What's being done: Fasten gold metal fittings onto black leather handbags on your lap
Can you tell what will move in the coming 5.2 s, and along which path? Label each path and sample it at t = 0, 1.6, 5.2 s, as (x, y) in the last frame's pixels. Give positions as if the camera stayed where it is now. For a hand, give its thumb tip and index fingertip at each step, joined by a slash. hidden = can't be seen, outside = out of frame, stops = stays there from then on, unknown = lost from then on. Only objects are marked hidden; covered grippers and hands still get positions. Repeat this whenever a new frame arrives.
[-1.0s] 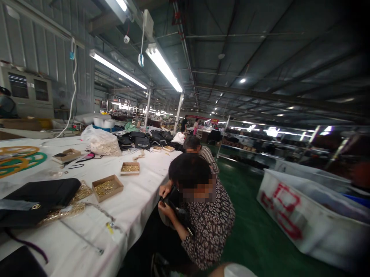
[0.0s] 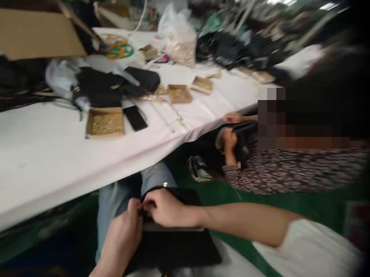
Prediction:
black leather handbag with gold clasp: (173, 233) (163, 230) (161, 233)
left hand: (132, 222)/(135, 212) (132, 227)/(137, 223) (129, 231)/(136, 230)
right hand: (145, 211)/(138, 215) (131, 226)/(136, 219) unknown

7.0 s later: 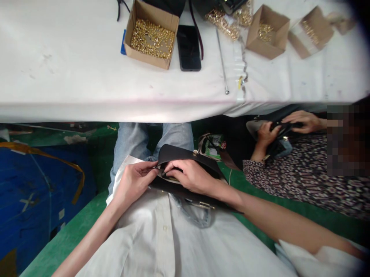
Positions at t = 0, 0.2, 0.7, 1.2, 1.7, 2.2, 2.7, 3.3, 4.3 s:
black leather handbag with gold clasp: (188, 181) (189, 182) (190, 182) (189, 180) (181, 179) stops
left hand: (160, 170)/(160, 164) (160, 168)/(162, 164) (158, 171)/(166, 169) (157, 171)/(165, 171) (154, 171)/(158, 176) (154, 174)/(157, 179) (154, 172)/(153, 179) (154, 172)/(152, 177) (156, 169)/(164, 169)
right hand: (169, 171)/(164, 174) (166, 166)/(164, 168) (165, 166)/(162, 167) (166, 164)/(160, 164) (163, 162)/(163, 161) (164, 167)/(165, 160) (161, 165)/(163, 158) (163, 164)/(164, 165) (167, 162)/(161, 160)

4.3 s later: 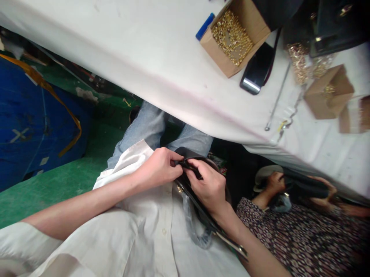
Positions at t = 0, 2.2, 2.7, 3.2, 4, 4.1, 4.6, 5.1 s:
black leather handbag with gold clasp: (200, 194) hidden hidden (194, 183) (198, 196) (198, 196) (208, 198) (205, 204)

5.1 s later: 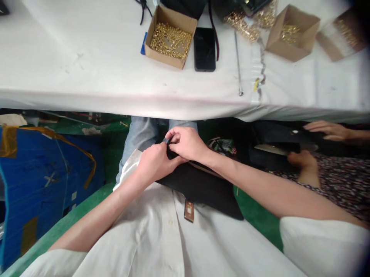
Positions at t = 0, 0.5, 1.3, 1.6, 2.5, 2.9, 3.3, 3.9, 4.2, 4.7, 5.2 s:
black leather handbag with gold clasp: (198, 182) (197, 178) (194, 175) (193, 174) (192, 174) (191, 174) (193, 176) stops
left hand: (184, 157)/(168, 154) (166, 153)/(165, 159) (166, 150)/(164, 157) (166, 150)/(165, 156) (165, 152)/(162, 158) (166, 152)/(162, 159) (165, 154)/(160, 160) (164, 154)/(161, 160) (165, 154)/(161, 162) (164, 155)/(162, 162) (163, 158)/(158, 164)
right hand: (173, 147)/(167, 141) (172, 150)/(165, 145) (173, 151)/(164, 145) (174, 150)/(164, 145) (174, 151)/(164, 146) (171, 151)/(164, 147) (172, 153)/(164, 148) (171, 153)/(164, 148) (170, 154)/(163, 149) (168, 155)/(162, 151) (168, 157)/(161, 152)

